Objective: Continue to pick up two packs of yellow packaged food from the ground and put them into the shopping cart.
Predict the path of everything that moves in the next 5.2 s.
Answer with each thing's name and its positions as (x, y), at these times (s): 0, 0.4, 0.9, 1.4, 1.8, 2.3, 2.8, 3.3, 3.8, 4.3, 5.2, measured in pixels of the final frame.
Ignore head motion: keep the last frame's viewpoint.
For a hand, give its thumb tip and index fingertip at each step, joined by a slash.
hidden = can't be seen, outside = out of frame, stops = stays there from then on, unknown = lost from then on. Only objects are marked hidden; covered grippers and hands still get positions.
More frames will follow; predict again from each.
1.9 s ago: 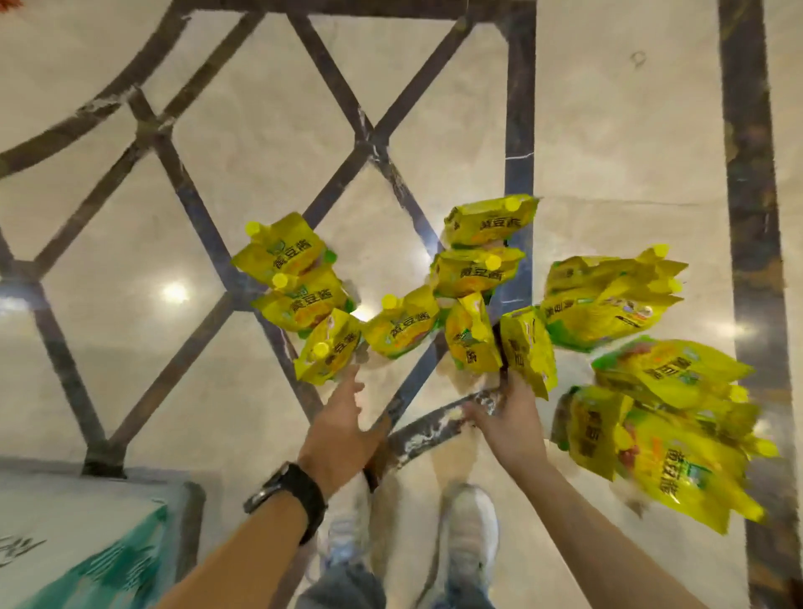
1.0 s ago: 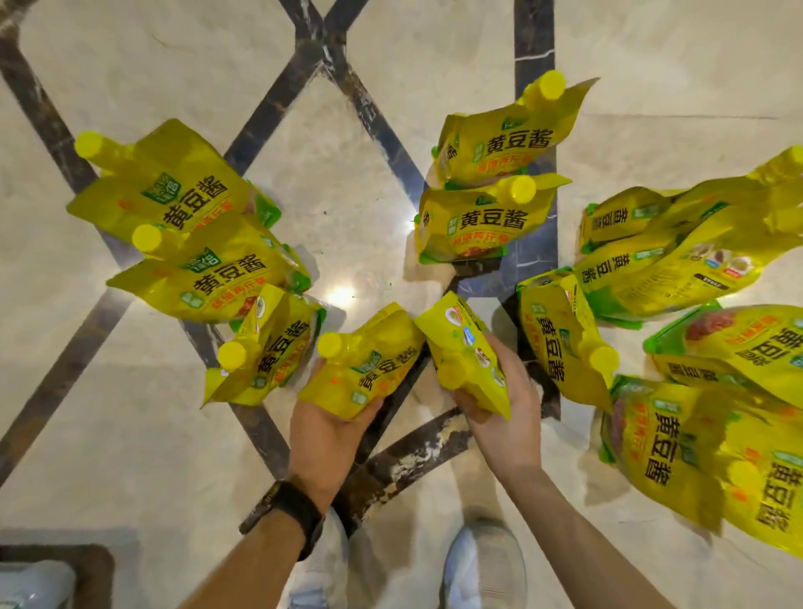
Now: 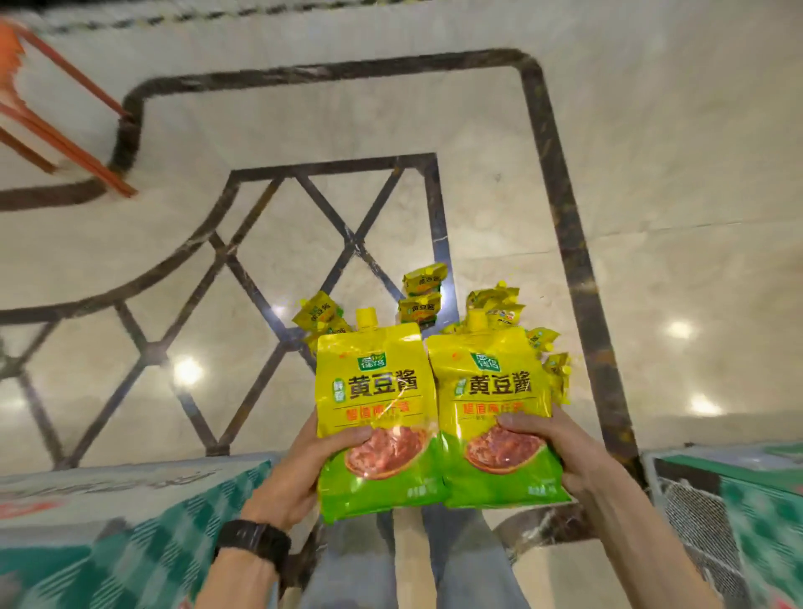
yellow soybean paste pouch: (376, 421) (333, 475) outside hidden hidden hidden hidden hidden hidden hidden hidden
yellow soybean paste pouch: (494, 417) (542, 586) outside hidden hidden hidden hidden hidden hidden hidden hidden
left hand: (383, 452)/(376, 404) (316, 537)/(356, 405) outside unknown
right hand: (499, 438)/(482, 401) outside/(523, 481) outside unknown

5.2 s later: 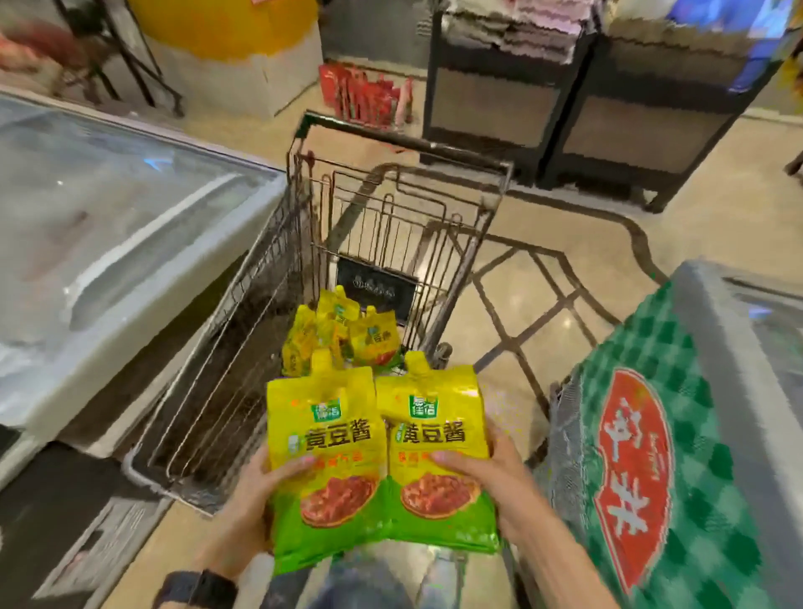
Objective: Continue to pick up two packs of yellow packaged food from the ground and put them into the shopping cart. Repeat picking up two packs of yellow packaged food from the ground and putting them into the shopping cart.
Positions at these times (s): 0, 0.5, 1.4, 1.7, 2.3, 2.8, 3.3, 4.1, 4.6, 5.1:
yellow soybean paste pouch: (326, 462) (285, 359) (271, 348) (267, 352) hidden hidden hidden hidden hidden hidden
yellow soybean paste pouch: (435, 457) (364, 317) (359, 355) (349, 350) hidden hidden hidden hidden hidden hidden
left hand: (322, 469)/(321, 441) (286, 359)/(267, 356) (270, 352)/(260, 357) (270, 364)/(234, 372) outside unknown
right hand: (430, 469)/(446, 422) (358, 319)/(360, 301) (367, 347)/(363, 344) (350, 355)/(334, 338) (221, 581)/(95, 593) unknown

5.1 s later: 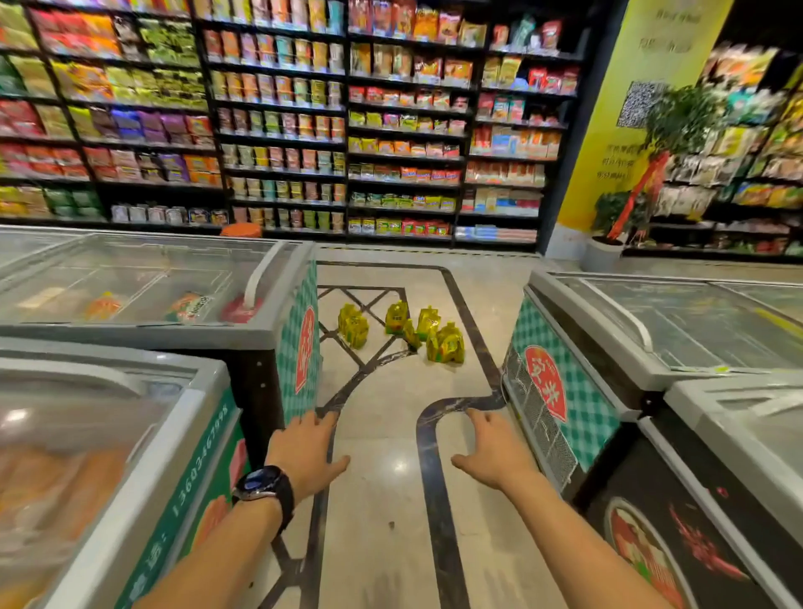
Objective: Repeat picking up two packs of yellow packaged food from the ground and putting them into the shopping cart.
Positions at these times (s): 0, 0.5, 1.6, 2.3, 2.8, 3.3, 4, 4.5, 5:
yellow soybean paste pouch: (358, 335) (358, 335) (358, 335) (358, 335) (361, 335) (372, 342) (378, 315) (385, 259) (385, 222)
yellow soybean paste pouch: (410, 335) (410, 335) (410, 335) (410, 335) (407, 330) (401, 331) (399, 314) (409, 259) (412, 223)
left hand: (352, 453)/(337, 409) (369, 321)/(359, 303) (373, 257)/(364, 256) (365, 329)/(350, 327) (364, 333)/(358, 333) (375, 341)/(367, 338) (380, 306)/(375, 314) (388, 247)/(384, 263) (385, 209)/(386, 222)
right hand: (449, 458)/(466, 411) (434, 328)/(446, 309) (410, 261)/(417, 257) (399, 328)/(408, 325) (405, 331)/(409, 329) (396, 334)/(400, 329) (398, 310)/(399, 316) (409, 251)/(409, 262) (407, 213)/(412, 224)

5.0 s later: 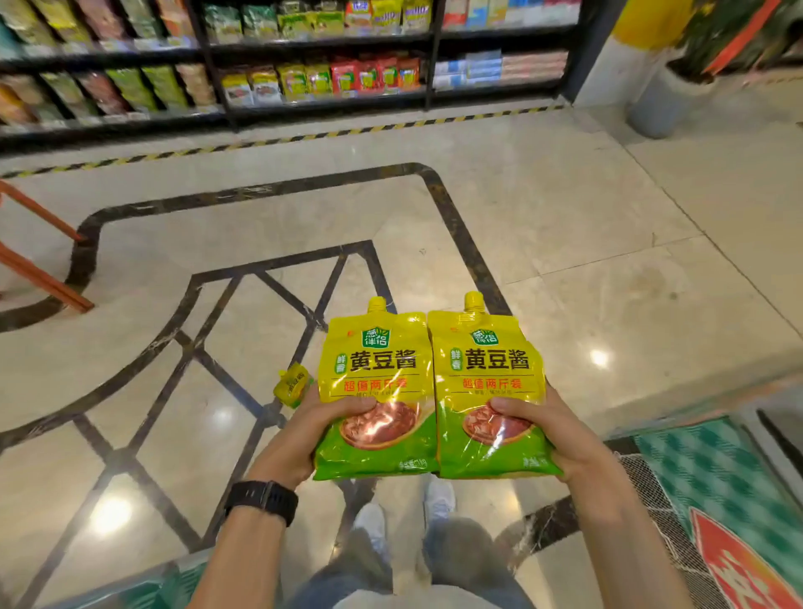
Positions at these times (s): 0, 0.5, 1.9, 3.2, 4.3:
yellow soybean paste pouch: (376, 396) (569, 489) hidden hidden hidden
yellow soybean paste pouch: (491, 393) (698, 570) hidden hidden hidden
left hand: (383, 411)/(375, 372) (568, 506)/(553, 441) unknown
right hand: (493, 418)/(480, 376) outside/(680, 529) unknown

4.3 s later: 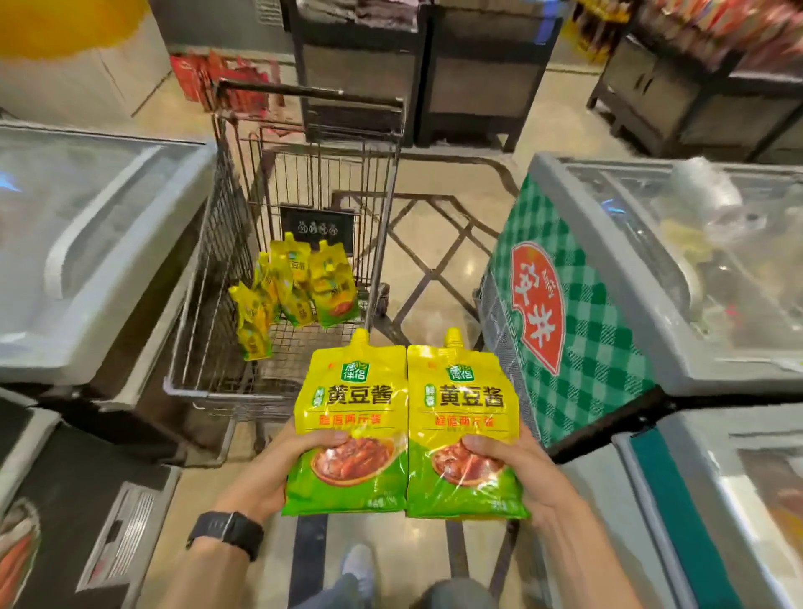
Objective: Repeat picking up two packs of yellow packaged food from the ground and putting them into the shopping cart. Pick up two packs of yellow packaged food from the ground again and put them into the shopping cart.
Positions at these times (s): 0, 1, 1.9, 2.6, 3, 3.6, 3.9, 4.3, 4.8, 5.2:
yellow soybean paste pouch: (350, 429) (307, 258) (275, 294) (294, 277) hidden hidden hidden hidden hidden hidden
yellow soybean paste pouch: (462, 431) (342, 248) (299, 296) hidden hidden hidden hidden hidden hidden hidden
left hand: (349, 464)/(357, 419) (318, 292)/(282, 313) (288, 329)/(279, 331) (334, 377)/(317, 397) (672, 459)/(770, 550) (772, 574)/outside outside unknown
right hand: (462, 468)/(468, 415) (347, 248)/(333, 235) (301, 294)/(295, 286) (289, 331)/(244, 327) (493, 432)/(463, 492) (512, 552)/outside outside unknown

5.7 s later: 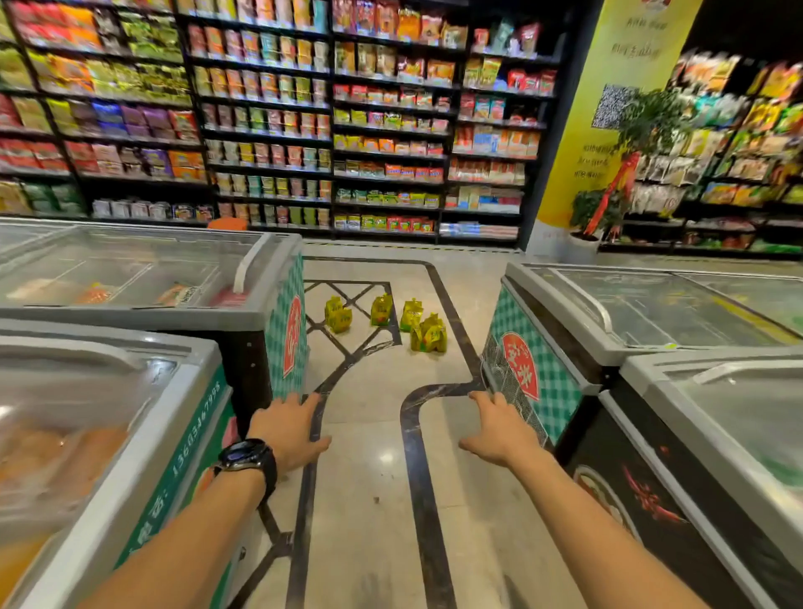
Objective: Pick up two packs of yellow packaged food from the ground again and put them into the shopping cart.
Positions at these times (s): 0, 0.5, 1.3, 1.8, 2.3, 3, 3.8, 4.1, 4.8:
yellow soybean paste pouch: hidden (416, 330) (416, 330) (416, 330) (416, 330) (416, 329) (400, 317) (402, 275) (414, 204)
yellow soybean paste pouch: hidden (432, 331) (432, 331) (432, 331) (432, 331) (434, 338) (422, 320) (419, 288) (432, 218)
left hand: (335, 433)/(321, 391) (368, 314)/(359, 297) (390, 247)/(386, 241) (412, 232)/(410, 228) (409, 271)/(409, 270) (412, 332)/(418, 328) (399, 319)/(401, 319) (403, 274)/(402, 284) (414, 205)/(419, 217)
right hand: (459, 439)/(473, 390) (441, 322)/(450, 304) (431, 257)/(441, 251) (442, 243)/(450, 240) (431, 282)/(440, 285) (426, 340)/(432, 341) (421, 320)/(426, 319) (417, 285)/(419, 292) (428, 209)/(437, 223)

